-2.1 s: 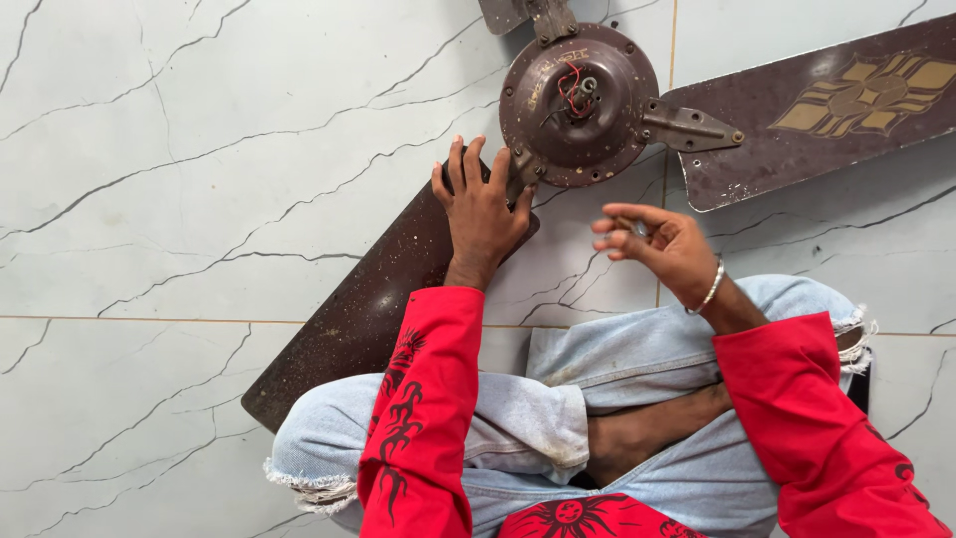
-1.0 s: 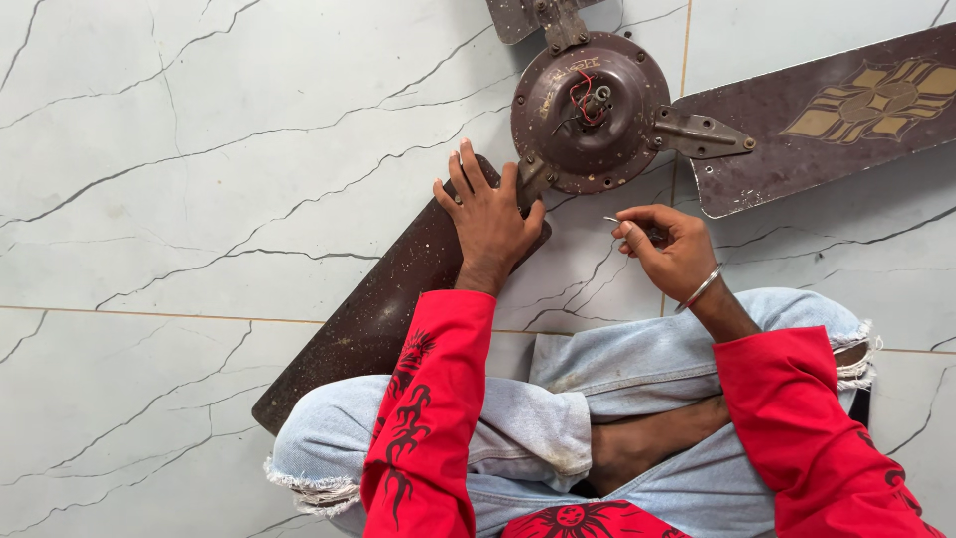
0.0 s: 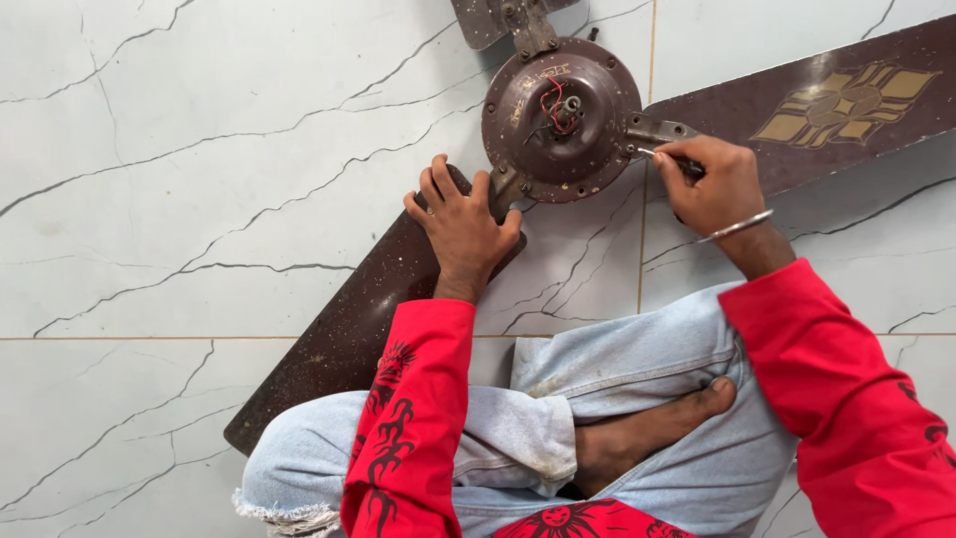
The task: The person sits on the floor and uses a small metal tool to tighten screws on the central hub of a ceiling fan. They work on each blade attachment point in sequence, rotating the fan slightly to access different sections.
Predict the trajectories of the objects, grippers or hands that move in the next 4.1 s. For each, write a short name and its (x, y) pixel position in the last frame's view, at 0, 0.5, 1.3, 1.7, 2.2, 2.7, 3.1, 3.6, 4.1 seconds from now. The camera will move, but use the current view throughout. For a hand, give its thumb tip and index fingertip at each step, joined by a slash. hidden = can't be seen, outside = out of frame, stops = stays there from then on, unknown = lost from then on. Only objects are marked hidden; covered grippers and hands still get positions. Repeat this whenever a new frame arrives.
small metal wrench tool: (659, 155) (651, 149) (655, 147) (658, 150) (656, 149) (650, 149) (640, 148) (653, 140) (658, 142)
left hand: (513, 213)/(483, 185) (514, 212)/(484, 185) (516, 214)/(486, 186) (517, 215)/(486, 186) (516, 213)/(487, 188) (547, 200)/(482, 155) (613, 142)/(523, 68) (625, 108)/(554, 49) (625, 109)/(553, 46)
right hand: (658, 154)/(661, 150) (651, 149)/(652, 147) (655, 147)/(666, 160) (657, 149)/(660, 177) (671, 158)/(671, 150) (658, 155)/(678, 140) (664, 148)/(656, 142) (678, 132)/(680, 125) (679, 154)/(682, 145)

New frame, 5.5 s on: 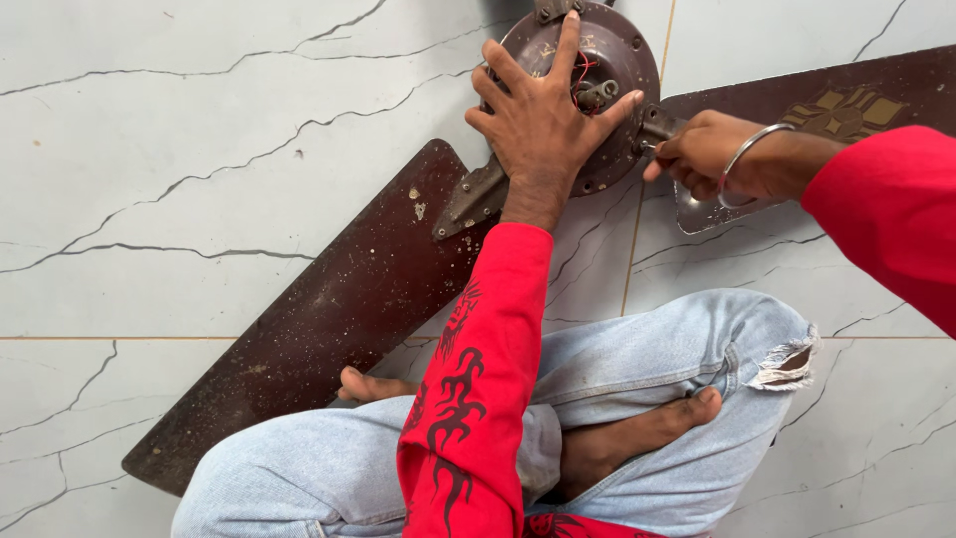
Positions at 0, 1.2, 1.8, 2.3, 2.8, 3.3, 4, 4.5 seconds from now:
small metal wrench tool: (657, 148) (653, 150) (653, 150) (679, 157) (656, 156) (644, 157) (653, 137) (645, 138)
left hand: (634, 101)/(567, 16) (630, 106)/(568, 18) (630, 109)/(567, 21) (622, 110)/(560, 24) stops
right hand: (653, 146)/(652, 179) (681, 173)/(686, 152) (659, 141)/(660, 170) (679, 170)/(685, 147) (666, 162)/(663, 149) (637, 159)/(646, 147) (680, 108)/(656, 119) (681, 101)/(657, 158)

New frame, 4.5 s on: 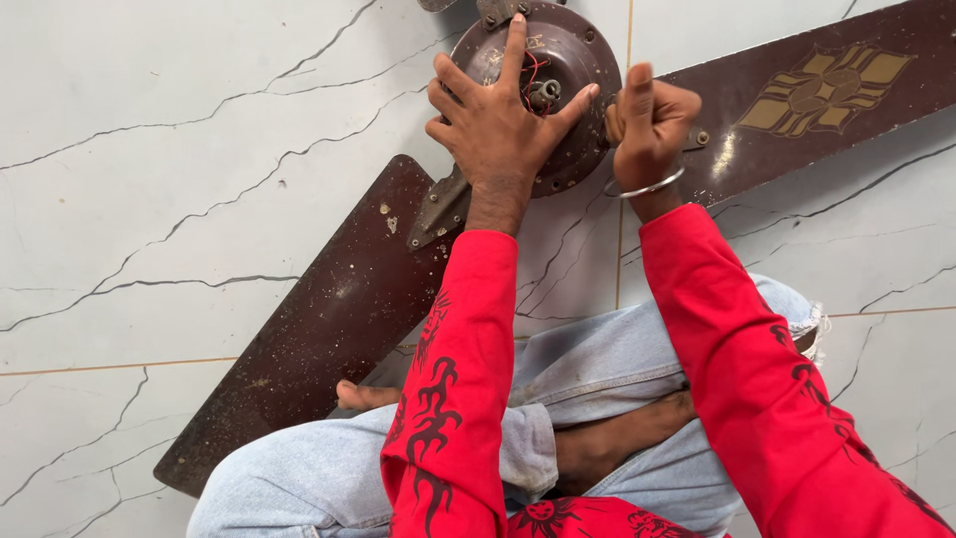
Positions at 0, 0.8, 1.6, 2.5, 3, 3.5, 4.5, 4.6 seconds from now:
brown three-blade ceiling fan: (535, 97) (540, 90) (529, 91) (533, 84) (533, 73) (532, 70) (540, 58) (541, 57)
small metal wrench tool: (615, 120) (622, 116) (633, 114) (633, 117) (637, 117) (646, 109) (717, 99) (743, 110)
left hand: (590, 94)/(514, 20) (581, 102)/(526, 26) (615, 132)/(618, 111) (620, 128)/(629, 113) (621, 128)/(618, 119) (618, 125)/(621, 110) (625, 168)/(669, 98) (627, 183)/(684, 104)
right hand: (642, 77)/(635, 137) (632, 100)/(610, 97) (619, 123)/(631, 94) (629, 107)/(646, 107) (634, 113)/(647, 111) (633, 120)/(648, 102) (714, 105)/(722, 89) (751, 109)/(757, 101)

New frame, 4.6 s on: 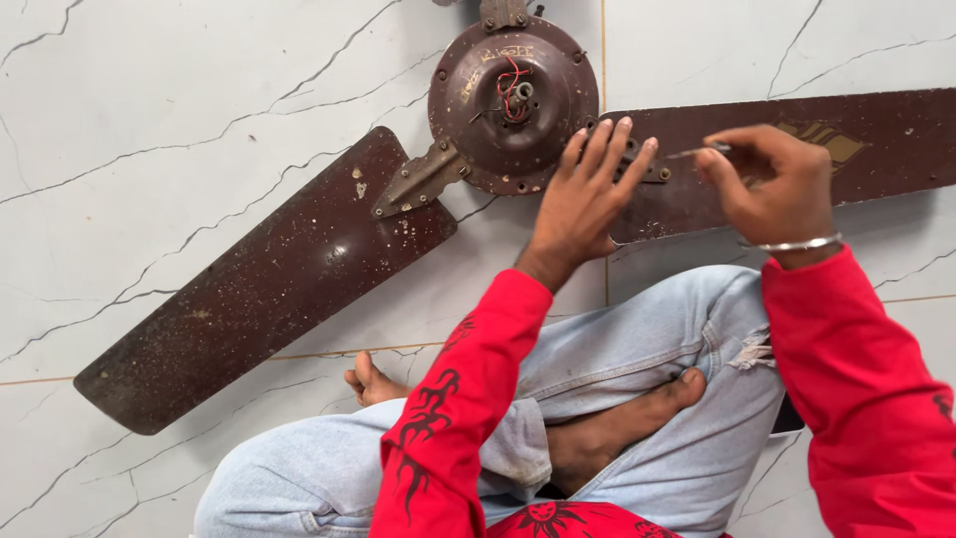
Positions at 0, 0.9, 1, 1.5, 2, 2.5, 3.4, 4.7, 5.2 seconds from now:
brown three-blade ceiling fan: (514, 103) (468, 11) (470, 2) (485, 37) (542, 213) (553, 225) (554, 220) stops
small metal wrench tool: (698, 151) (764, 179) (776, 174) (846, 140) (691, 155) (612, 125) (577, 136) (585, 128) (581, 126)
left hand: (599, 216)/(646, 144) (575, 113)/(611, 87) (572, 111)/(606, 83) (568, 183)/(593, 156) (640, 363)/(674, 311) (596, 207)/(515, 156) (574, 193)/(527, 147) stops
right hand: (704, 150)/(710, 143) (770, 196)/(783, 186) (784, 186)/(796, 175) (863, 150)/(855, 153) (712, 147)/(712, 151) (632, 116)/(610, 120) (577, 132)/(588, 131) (597, 128)/(600, 123) (595, 117)/(597, 111)

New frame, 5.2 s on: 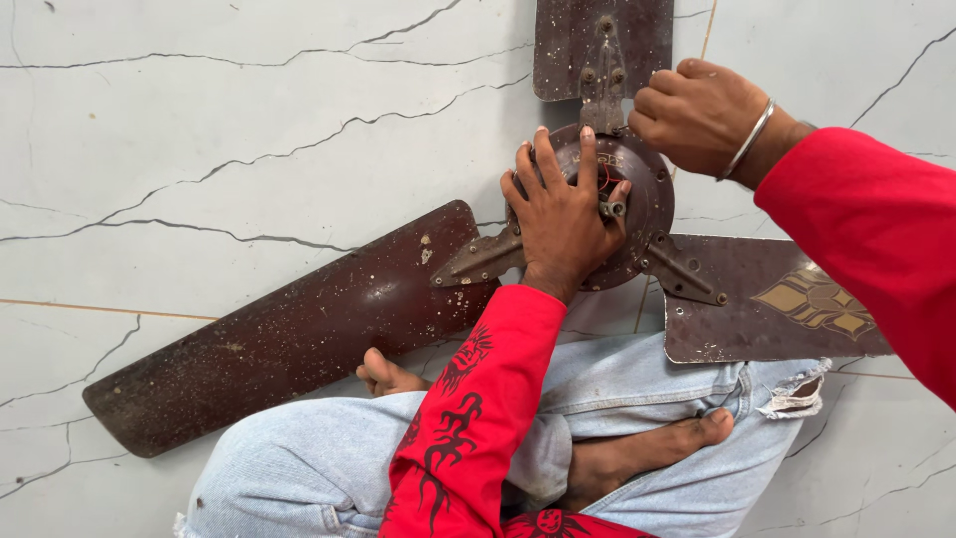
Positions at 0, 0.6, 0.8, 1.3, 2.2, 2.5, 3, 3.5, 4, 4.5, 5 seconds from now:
right hand: (651, 121)/(652, 116) (639, 129)/(666, 139) (634, 126)/(642, 104) (673, 114)/(656, 106) (656, 109)/(672, 114) (649, 117)/(660, 108) (656, 114)/(666, 107) (645, 114)/(667, 113) (653, 108)/(657, 125) (651, 121)/(662, 113) (654, 112)/(657, 113)

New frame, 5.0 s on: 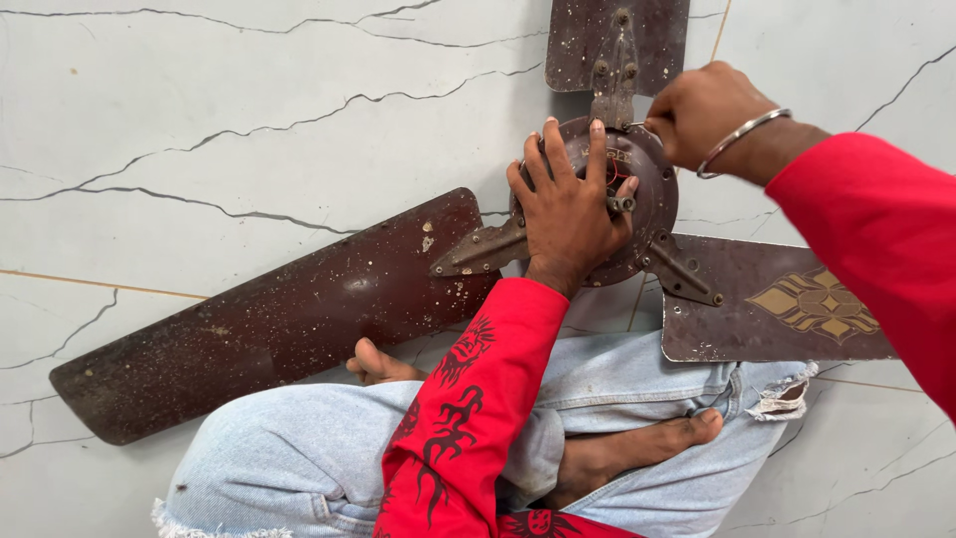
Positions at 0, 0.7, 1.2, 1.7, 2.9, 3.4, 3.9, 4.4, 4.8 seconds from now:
small metal wrench tool: (642, 126) (639, 124) (631, 126) (625, 123) (622, 130) (639, 123) (634, 124) (631, 122) (639, 117)
right hand: (656, 121)/(658, 122) (660, 112)/(666, 114) (620, 132)/(630, 124) (628, 135)/(626, 124) (629, 140)/(625, 129) (627, 142)/(637, 123) (622, 134)/(636, 128) (632, 143)/(627, 124) (635, 145)/(632, 114)

